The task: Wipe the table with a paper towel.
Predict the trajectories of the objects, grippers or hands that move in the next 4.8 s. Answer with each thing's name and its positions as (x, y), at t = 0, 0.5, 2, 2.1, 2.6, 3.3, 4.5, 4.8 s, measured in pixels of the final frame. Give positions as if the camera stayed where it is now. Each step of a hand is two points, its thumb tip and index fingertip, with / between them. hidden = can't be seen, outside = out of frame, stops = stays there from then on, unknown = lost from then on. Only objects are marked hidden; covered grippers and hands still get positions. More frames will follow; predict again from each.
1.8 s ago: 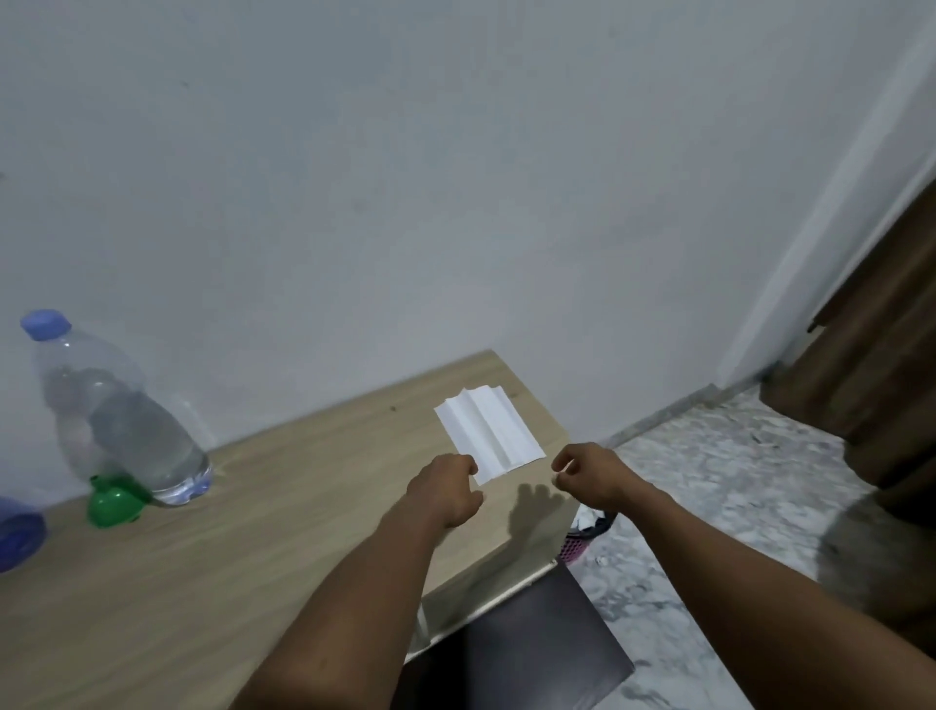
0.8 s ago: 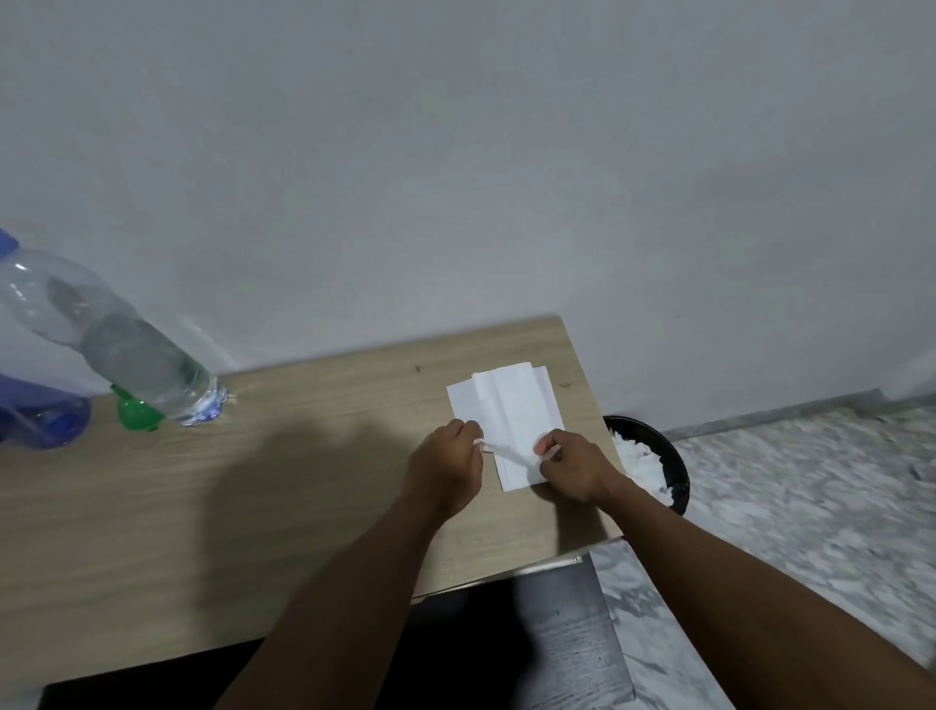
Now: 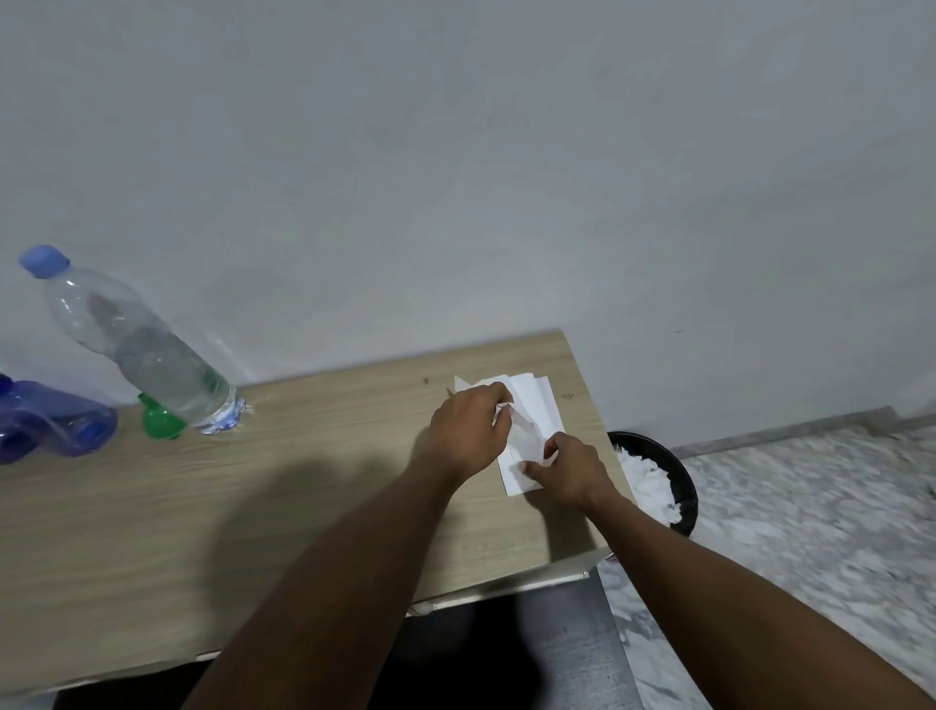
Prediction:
white paper towel sheet: (526, 427) (521, 427) (504, 430) (502, 431) (483, 417) (396, 412) (206, 433) (216, 420)
left hand: (503, 405)/(506, 407) (488, 382)/(495, 383) (443, 399)/(444, 401) (442, 403)/(443, 405) (432, 385)/(432, 387) (368, 398)/(355, 393) (134, 434)/(131, 425) (146, 415)/(141, 412)
right hand: (519, 464)/(544, 458) (537, 476)/(547, 482) (519, 467)/(518, 466) (520, 466)/(519, 467) (494, 430)/(502, 416) (403, 381)/(407, 381) (233, 410)/(227, 414) (248, 402)/(248, 401)

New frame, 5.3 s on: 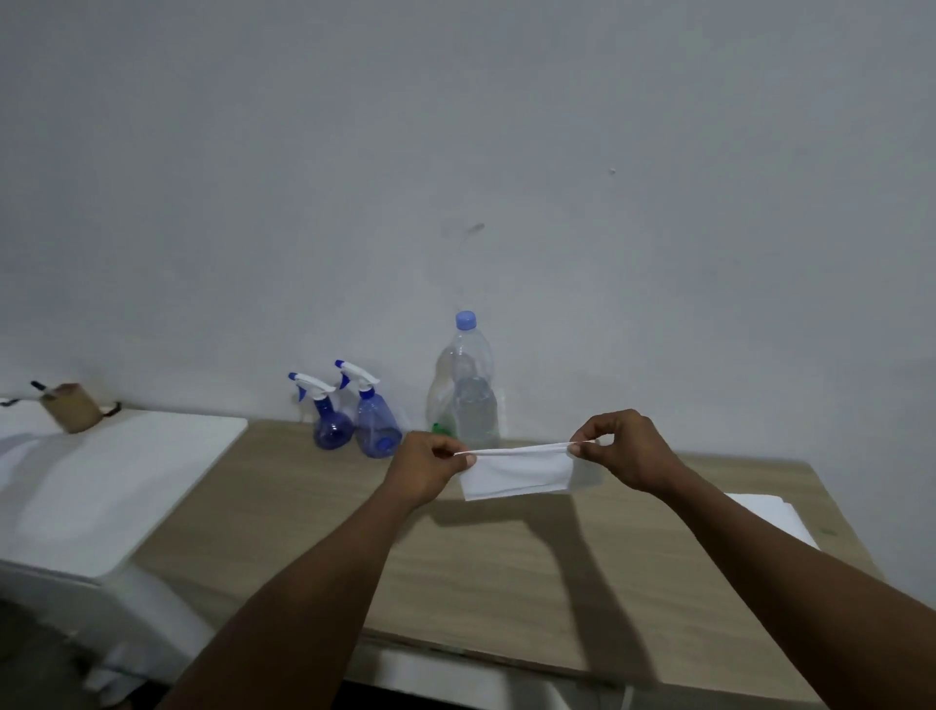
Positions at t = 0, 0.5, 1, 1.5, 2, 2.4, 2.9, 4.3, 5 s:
white paper towel sheet: (518, 470) (395, 460) (317, 506) (291, 538) (289, 443) (306, 484) (314, 458) (431, 495) (438, 545)
left hand: (474, 462)/(472, 458) (351, 449)/(349, 449) (271, 493)/(268, 492) (243, 529)/(244, 527) (248, 452)/(255, 449) (248, 501)/(261, 487) (239, 498)/(249, 480) (287, 522)/(298, 512) (257, 528)/(272, 512)
right hand: (572, 448)/(577, 454) (443, 438)/(444, 439) (359, 487)/(357, 483) (333, 516)/(331, 516) (332, 454)/(329, 450) (314, 515)/(329, 501) (265, 480)/(296, 455) (387, 492)/(419, 475) (410, 504)/(450, 511)

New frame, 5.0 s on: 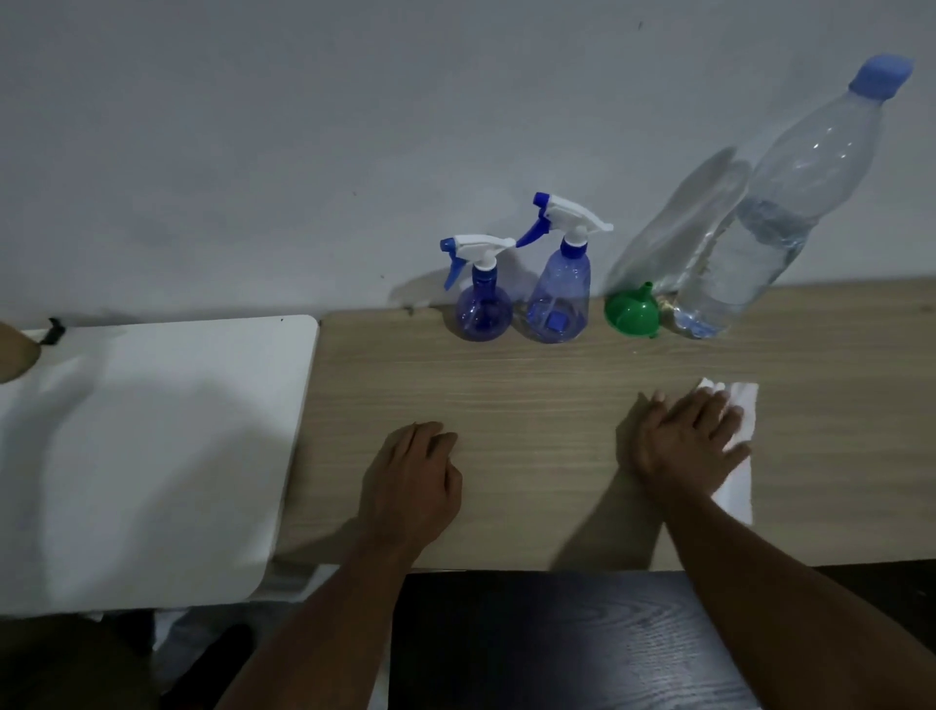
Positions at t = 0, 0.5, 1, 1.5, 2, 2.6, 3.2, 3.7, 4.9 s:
white paper towel sheet: (730, 447) (516, 434) (484, 492) (698, 526) (777, 555) (497, 550) (508, 641) outside outside
left hand: (442, 471)/(445, 444) (365, 497)/(367, 473) (379, 529)/(381, 499) (534, 581)/(536, 548) (532, 616)/(534, 579) (378, 643)/(388, 612) (428, 676)/(429, 696) (914, 689)/(893, 682) outside
right hand: (666, 401)/(708, 398) (451, 422)/(485, 392) (445, 561)/(425, 503) (650, 605)/(628, 518) (693, 532)/(750, 518) (457, 596)/(474, 527) (545, 608)/(526, 622) outside outside

